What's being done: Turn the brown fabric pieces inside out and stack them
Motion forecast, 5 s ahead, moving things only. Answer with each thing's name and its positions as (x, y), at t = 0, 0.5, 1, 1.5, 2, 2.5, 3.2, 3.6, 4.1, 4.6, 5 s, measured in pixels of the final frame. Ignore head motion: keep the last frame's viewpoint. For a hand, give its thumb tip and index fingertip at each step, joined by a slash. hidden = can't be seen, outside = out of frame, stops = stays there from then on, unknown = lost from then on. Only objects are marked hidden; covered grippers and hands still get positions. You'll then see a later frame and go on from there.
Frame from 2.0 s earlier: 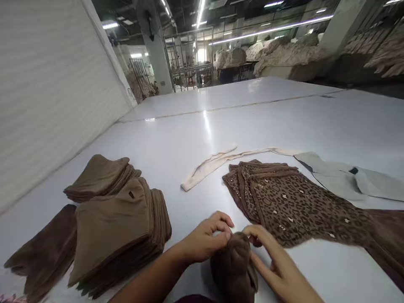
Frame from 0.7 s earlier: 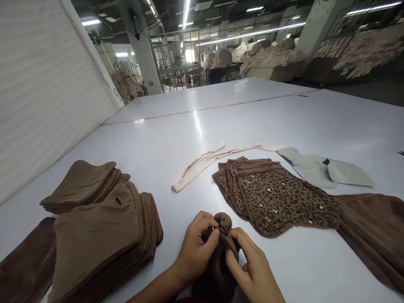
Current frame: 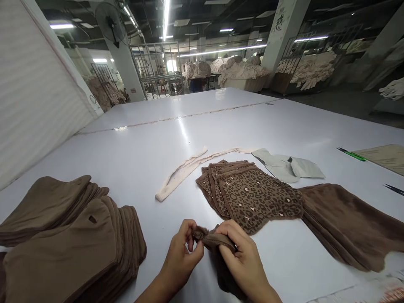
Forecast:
brown fabric piece: (222, 257) (222, 252) (200, 262) (193, 260) (201, 239) (190, 240) (204, 234) (197, 236) (193, 265) (200, 266) (195, 257)
left hand: (200, 242)/(200, 237) (200, 236)/(205, 242) (201, 222)/(196, 236) (201, 228)/(199, 221) (191, 213)/(202, 212) (170, 229)/(174, 231) (180, 219)/(177, 224) (194, 234)/(191, 228) (196, 230)/(195, 232) (201, 239)/(201, 234) (203, 242)/(198, 237)
right hand: (224, 241)/(217, 243) (224, 230)/(217, 232) (209, 237)/(203, 226) (207, 226)/(209, 229) (214, 226)/(207, 218) (222, 233)/(223, 234) (223, 224)/(224, 227) (213, 226)/(210, 210) (200, 232)/(200, 245) (203, 236)/(210, 249) (205, 239)/(207, 246)

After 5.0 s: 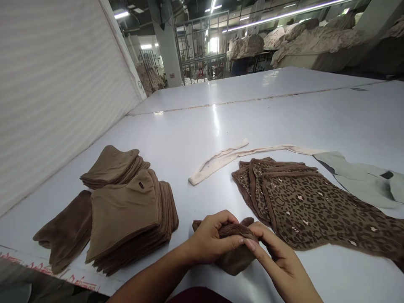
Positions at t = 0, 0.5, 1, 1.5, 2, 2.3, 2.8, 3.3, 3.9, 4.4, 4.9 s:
brown fabric piece: (235, 251) (242, 254) (233, 248) (236, 268) (238, 257) (224, 252) (204, 231) (221, 224) (220, 227) (228, 240) (235, 243)
left hand: (247, 240)/(238, 232) (245, 228)/(239, 232) (247, 241)/(249, 231) (243, 236)/(242, 241) (241, 228)/(241, 231) (206, 208)/(208, 208) (203, 211)/(202, 206) (205, 195)/(200, 191) (234, 212)/(231, 216) (242, 213)/(235, 225) (228, 202)/(228, 214)
right hand: (249, 238)/(248, 245) (245, 236)/(245, 239) (247, 230)/(241, 231) (248, 234)/(247, 216) (243, 240)/(248, 245) (253, 253)/(258, 266) (251, 219)/(240, 212) (260, 210)/(255, 205) (240, 224)/(244, 224) (247, 225)/(247, 234) (257, 220)/(244, 213)

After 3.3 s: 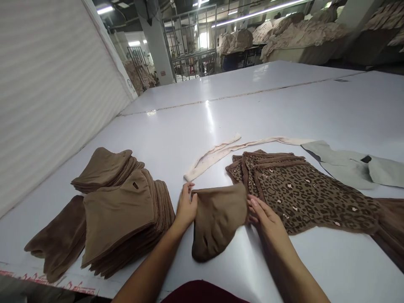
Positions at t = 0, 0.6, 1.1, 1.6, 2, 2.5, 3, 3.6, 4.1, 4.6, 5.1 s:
brown fabric piece: (217, 217) (216, 221) (224, 232) (230, 234) (239, 236) (234, 233) (233, 237) (233, 251) (214, 228) (246, 238) (239, 238)
left hand: (200, 190)/(195, 187) (229, 205)/(227, 209) (236, 205)/(230, 217) (222, 196)/(222, 207) (232, 203)/(234, 196) (234, 201)/(230, 204) (219, 219)/(212, 216) (243, 213)/(240, 223) (200, 181)/(200, 182) (203, 201)/(203, 208) (198, 185)/(198, 181)
right hand: (253, 200)/(249, 196) (235, 215)/(239, 215) (241, 216)/(242, 224) (249, 210)/(237, 204) (249, 211)/(241, 205) (248, 225)/(246, 219) (262, 211)/(252, 210) (244, 223)/(246, 239) (247, 240)/(244, 239) (282, 221)/(268, 216) unknown

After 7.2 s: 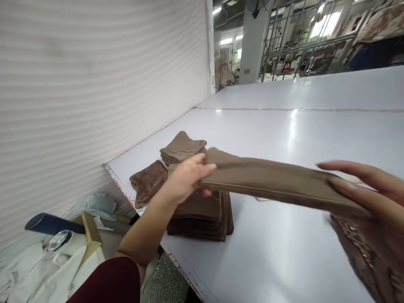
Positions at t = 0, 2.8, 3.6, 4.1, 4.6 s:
small bunch of brown fabric pieces: (148, 181) (148, 181) (145, 199) (146, 204) (141, 207)
left hand: (218, 168)/(218, 166) (140, 168)/(143, 172) unknown
right hand: (314, 171)/(301, 160) (158, 147)/(155, 143) (180, 196)/(169, 194) (155, 185)/(159, 187) (137, 186)/(139, 184)

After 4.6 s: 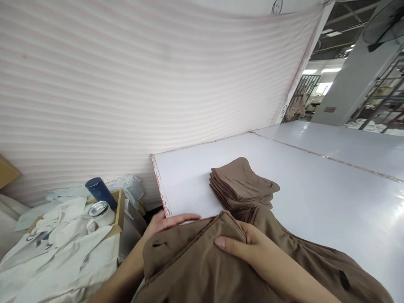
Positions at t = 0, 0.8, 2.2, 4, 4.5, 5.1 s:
small bunch of brown fabric pieces: (202, 261) (245, 157) (240, 185) (327, 224) stops
left hand: (173, 220)/(192, 215) (242, 132)/(256, 129) (240, 162)/(233, 158) unknown
right hand: (215, 235)/(208, 224) (253, 175)/(255, 175) (249, 186)/(244, 188) unknown

